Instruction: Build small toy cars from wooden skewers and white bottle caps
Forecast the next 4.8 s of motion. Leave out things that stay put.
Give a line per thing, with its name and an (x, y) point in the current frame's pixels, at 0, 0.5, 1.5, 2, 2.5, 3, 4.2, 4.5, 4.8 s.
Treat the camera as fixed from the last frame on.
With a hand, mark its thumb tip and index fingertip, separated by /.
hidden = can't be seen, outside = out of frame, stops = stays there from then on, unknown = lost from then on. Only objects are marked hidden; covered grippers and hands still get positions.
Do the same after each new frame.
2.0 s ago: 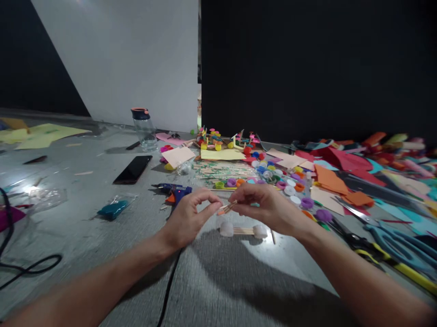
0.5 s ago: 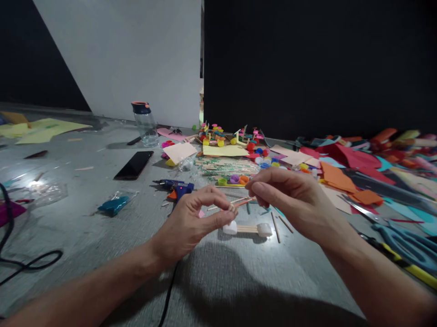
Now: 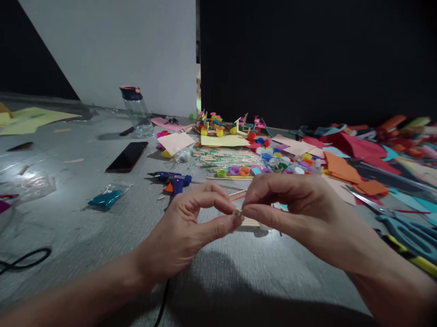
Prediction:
bundle of short wooden skewer pieces: (238, 213) (235, 211) (228, 184) (256, 221) (252, 225) (255, 223) (244, 206) stops
yellow and black snips: (403, 253) (403, 253) (403, 253) (403, 253) hidden hidden (279, 228) (278, 227) (280, 230)
left hand: (244, 218)/(242, 224) (243, 218)/(245, 222) (227, 183)/(229, 190) (259, 224)/(268, 229) (253, 232)/(265, 236) (260, 229)/(261, 239) (248, 212)/(255, 215) (248, 213)/(256, 215) (249, 211)/(251, 217)
right hand: (242, 208)/(249, 220) (238, 206)/(244, 220) (339, 203)/(343, 205) unknown

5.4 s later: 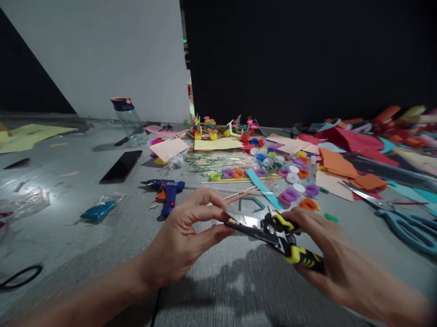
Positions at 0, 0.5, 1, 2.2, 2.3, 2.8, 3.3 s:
bundle of short wooden skewer pieces: (232, 221) (231, 224) (232, 225) (219, 216) (218, 215) (221, 216) (235, 224)
yellow and black snips: (280, 234) (280, 237) (282, 235) (284, 226) (283, 224) (315, 233) (354, 244)
left hand: (235, 228)/(239, 231) (232, 231)/(237, 235) (236, 232)/(239, 236) (230, 210)/(223, 209) (229, 210)/(221, 213) (227, 213)/(223, 212) (236, 222)/(230, 218)
right hand: (298, 252)/(281, 218) (305, 258)/(284, 227) (304, 247)/(288, 234) (297, 244)/(284, 212) (294, 240)/(285, 211) unknown

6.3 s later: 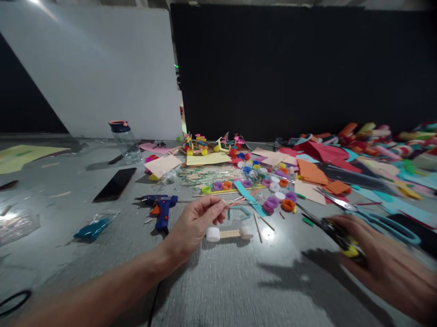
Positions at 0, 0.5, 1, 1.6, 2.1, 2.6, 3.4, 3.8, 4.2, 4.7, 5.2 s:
bundle of short wooden skewer pieces: (226, 205) (230, 216) (232, 221) (232, 222) (232, 217) (235, 222) (236, 220) (235, 220) (231, 219) (234, 225) (234, 230)
yellow and black snips: (341, 237) (264, 222) (266, 229) (269, 231) (272, 223) (274, 226) (274, 226) (278, 222) (308, 224) (299, 241) (268, 239)
left hand: (227, 202)/(229, 214) (235, 217)/(242, 220) (237, 221)/(244, 230) (239, 222)/(245, 232) (233, 216)/(243, 220) (238, 219)/(239, 209) (238, 228)/(235, 206) (238, 222)/(238, 207) (240, 227)/(238, 211) (241, 225)/(240, 226) (245, 236)/(244, 229)
right hand: (338, 239)/(327, 226) (271, 238)/(256, 210) (271, 243)/(259, 219) (275, 242)/(257, 219) (278, 234)/(268, 220) (277, 241)/(264, 217) (275, 238)/(267, 218) (277, 233)/(269, 214) (304, 233)/(299, 216) (295, 251)/(284, 215) (276, 256)/(264, 223)

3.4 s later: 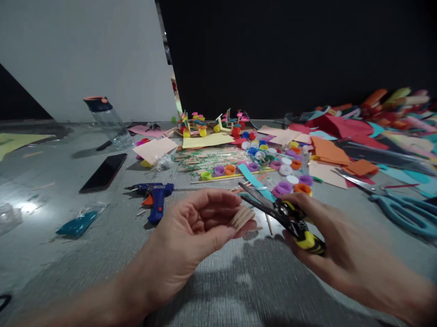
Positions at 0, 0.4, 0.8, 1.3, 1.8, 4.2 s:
bundle of short wooden skewer pieces: (242, 218) (242, 218) (235, 217) (241, 227) (240, 234) (234, 229)
yellow and black snips: (292, 221) (297, 216) (332, 215) (326, 240) (287, 241) hidden
left hand: (245, 228)/(240, 199) (245, 221)/(246, 201) (248, 229)/(245, 206) (250, 227)/(249, 228) (255, 242)/(255, 232) (233, 225)/(262, 228)
right hand: (292, 234)/(281, 210) (293, 228)/(284, 204) (326, 226)/(320, 205) (317, 249)/(305, 206) (295, 258)/(279, 219) unknown

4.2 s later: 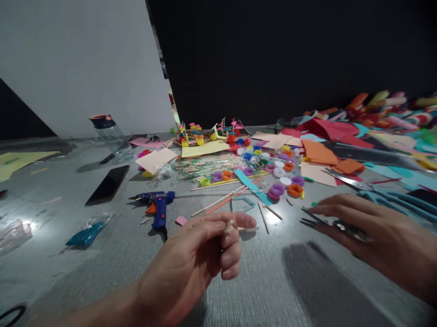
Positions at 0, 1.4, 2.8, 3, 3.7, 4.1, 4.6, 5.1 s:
bundle of short wooden skewer pieces: (230, 226) (237, 221) (239, 227) (238, 228) (238, 230) (239, 230) (236, 231) (204, 222)
single short wooden skewer piece: hidden (252, 240) (239, 217) (238, 216) (238, 217) (238, 216) (236, 224) (257, 254)
left hand: (229, 223)/(254, 224) (244, 227)/(244, 240) (248, 233)/(254, 258) (248, 233)/(252, 252) (249, 236)/(255, 256) (248, 239)/(252, 258) (248, 238)/(246, 243) (222, 232)/(209, 233)

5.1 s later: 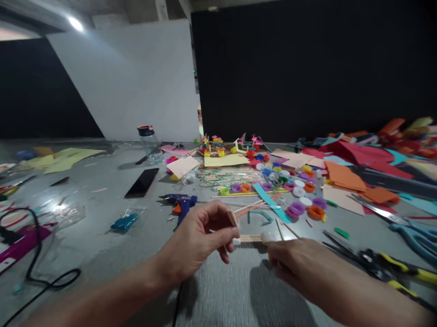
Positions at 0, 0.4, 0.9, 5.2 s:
bundle of short wooden skewer pieces: (234, 222) (217, 228) (178, 220) (155, 221)
single short wooden skewer piece: (275, 262) (282, 280) (282, 280) hidden
left hand: (250, 232)/(237, 232) (225, 239)/(224, 239) (183, 228)/(176, 211) (169, 229)/(148, 210)
right hand: (280, 265)/(277, 274) (213, 221)/(224, 234) (174, 202)/(188, 217) unknown

